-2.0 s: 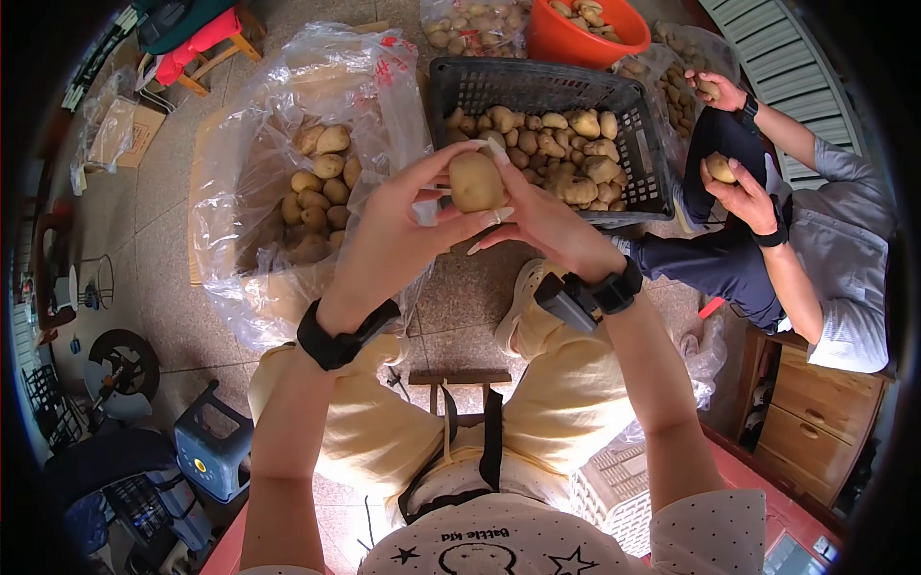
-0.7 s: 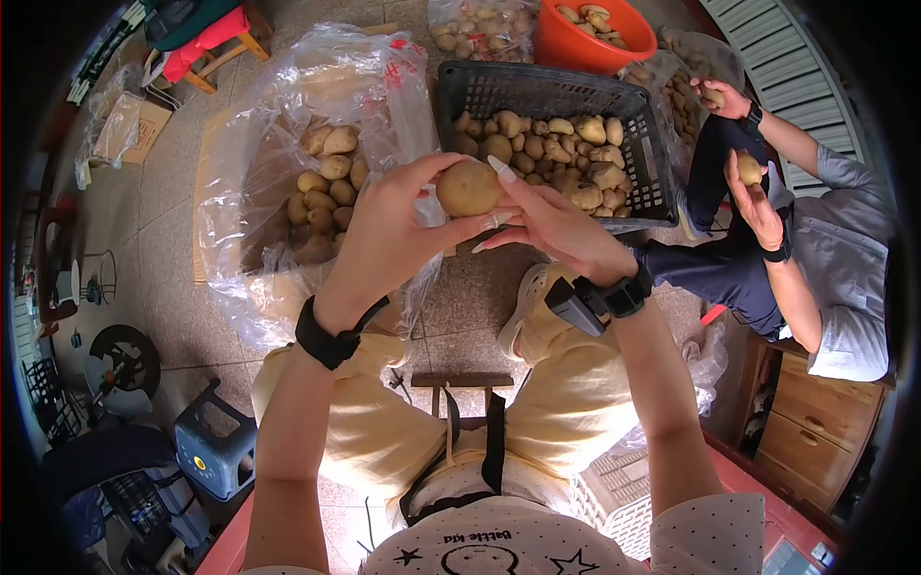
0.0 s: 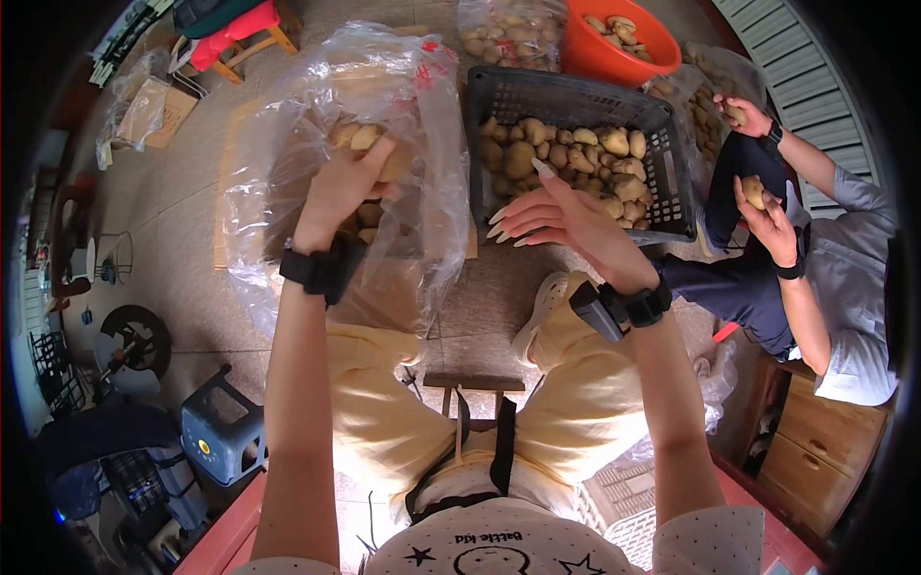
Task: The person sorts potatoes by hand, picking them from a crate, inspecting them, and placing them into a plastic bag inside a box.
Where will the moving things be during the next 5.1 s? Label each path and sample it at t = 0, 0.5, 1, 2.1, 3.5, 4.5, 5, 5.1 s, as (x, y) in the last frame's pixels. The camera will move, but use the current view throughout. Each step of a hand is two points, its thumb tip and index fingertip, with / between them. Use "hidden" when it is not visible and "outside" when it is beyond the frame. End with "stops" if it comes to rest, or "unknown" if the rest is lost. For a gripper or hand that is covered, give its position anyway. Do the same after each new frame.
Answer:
left hand: (386, 134)/(385, 167) (365, 179)/(341, 195) (473, 217)/(455, 214) (502, 250)/(476, 261) (465, 217)/(456, 211) stops
right hand: (546, 165)/(507, 218) (552, 164)/(516, 205) (536, 230)/(548, 246) (568, 237)/(574, 243) (545, 170)/(554, 168) (538, 170)/(551, 176) stops

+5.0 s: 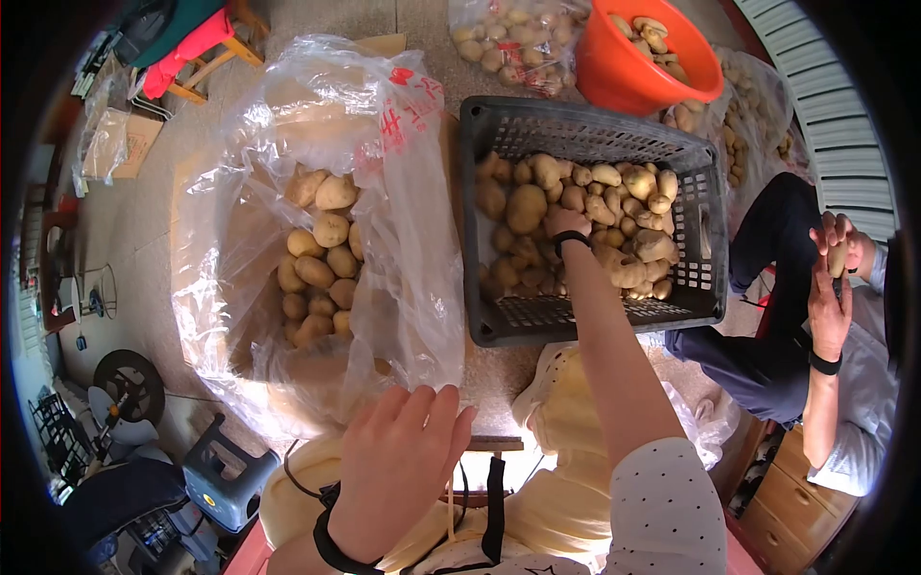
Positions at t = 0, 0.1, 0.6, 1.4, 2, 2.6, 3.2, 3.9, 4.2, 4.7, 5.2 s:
large oblong potato: hidden hidden (567, 215) (569, 275) (510, 326) (506, 324) (507, 341) (492, 286) (450, 284) (323, 208) (299, 221)
left hand: (458, 418)/(445, 399) (460, 418)/(447, 399) (457, 417)/(444, 403) (500, 456)/(474, 359) (491, 482)/(505, 421) (452, 441)/(491, 378) (507, 514)/(537, 429) (520, 480)/(491, 401) (462, 476)/(467, 394) (252, 298)/(315, 278) (265, 261)/(299, 263)
right hand: (539, 214)/(558, 221) (543, 214)/(561, 220) (548, 215)/(570, 224) (620, 377)/(578, 392) (535, 443)/(468, 428) (536, 423)/(477, 405) (541, 440)/(469, 426) (569, 410)/(471, 466) (589, 401)/(501, 438) (581, 407)/(495, 441) (575, 411)/(498, 435)

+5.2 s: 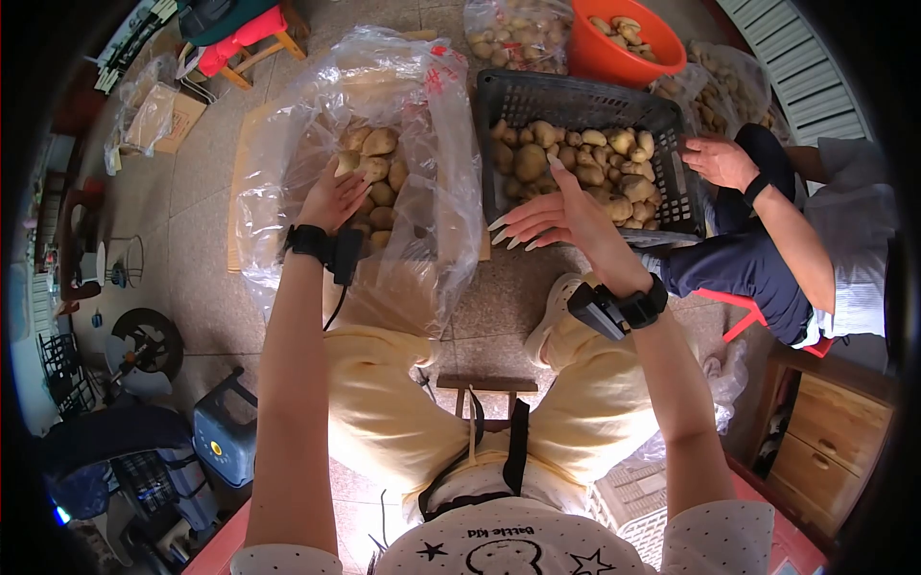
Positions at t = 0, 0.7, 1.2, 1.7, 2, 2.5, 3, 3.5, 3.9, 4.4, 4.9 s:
medium oval brown potato: hidden hidden hidden hidden hidden hidden (575, 150) (568, 149) (515, 173) (515, 225) (505, 239)
left hand: (335, 156)/(355, 171) (467, 201)/(443, 219) (508, 270)/(468, 278) (512, 283)/(479, 289) (507, 269)/(484, 275) (484, 262)/(474, 261) (474, 262)/(474, 256) (488, 251)/(474, 248) (477, 243)/(459, 238) (453, 215)/(440, 206) (451, 196)/(442, 182)
right hand: (555, 162)/(512, 222) (520, 216)/(517, 240) (522, 254)/(536, 265) (559, 205)/(563, 211) (579, 171)/(591, 160) (578, 179)/(583, 157) (582, 174)/(585, 156) (564, 152)/(575, 144) (547, 162)/(538, 160) (544, 199)/(523, 197) (529, 212)/(499, 226)

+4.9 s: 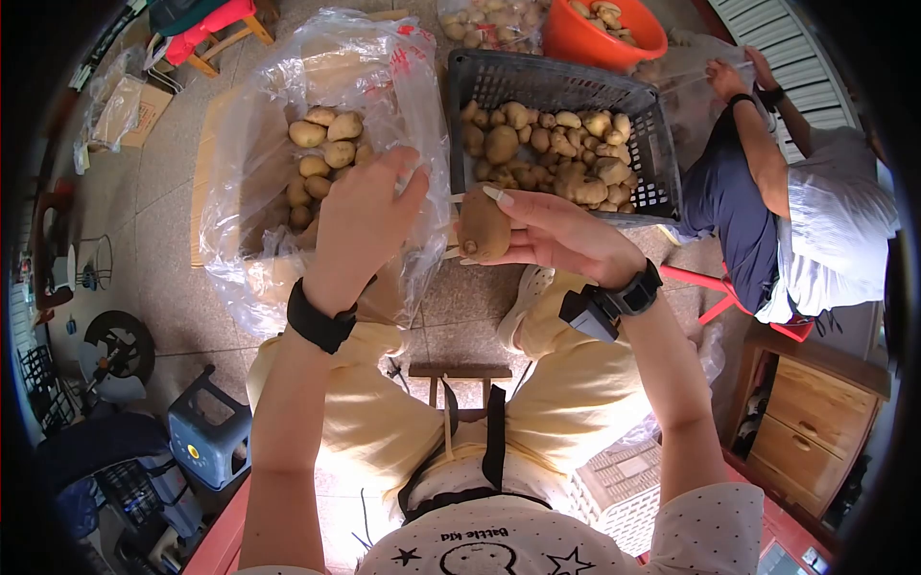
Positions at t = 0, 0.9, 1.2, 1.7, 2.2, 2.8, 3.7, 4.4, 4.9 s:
medium oval brown potato: (484, 224) (492, 196) (494, 193) (492, 175) (421, 161) (303, 165) stops
left hand: (421, 177)/(411, 163) (481, 201)/(477, 169) (501, 236)/(489, 174) (503, 200)/(493, 184) (406, 136)/(431, 169) (322, 144)/(347, 148) (454, 219)/(446, 211) (453, 228)/(446, 215) (465, 231)/(460, 213)
right hand: (506, 194)/(472, 210) (517, 165)/(463, 202) (517, 168)/(466, 190) (518, 172)/(464, 241) (502, 178)/(471, 246) (506, 170)/(471, 227) (498, 202)/(474, 235) (482, 241)/(484, 249) (546, 183)/(548, 183)

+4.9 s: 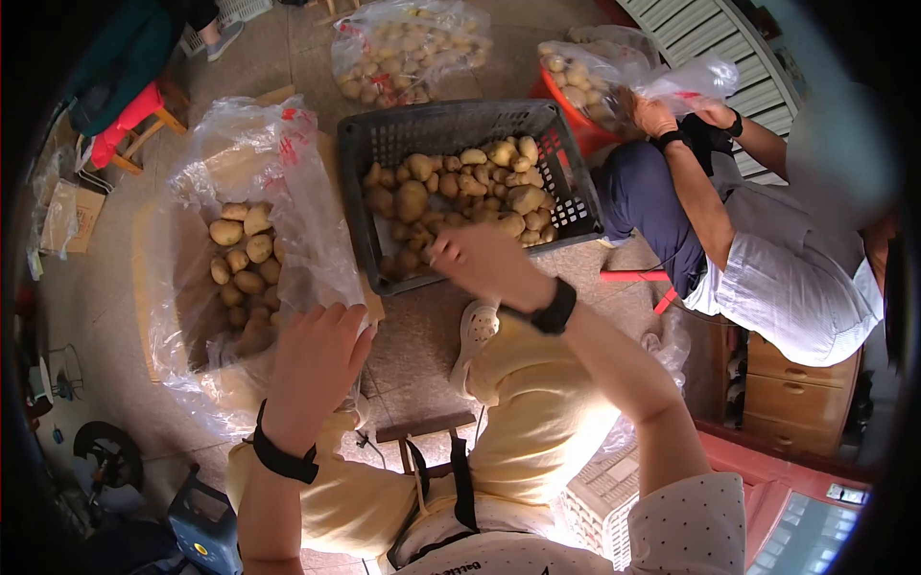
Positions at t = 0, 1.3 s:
left hand: (365, 334)/(357, 316) (360, 318)/(352, 297)
right hand: (439, 257)/(444, 254) (519, 217)/(529, 203)

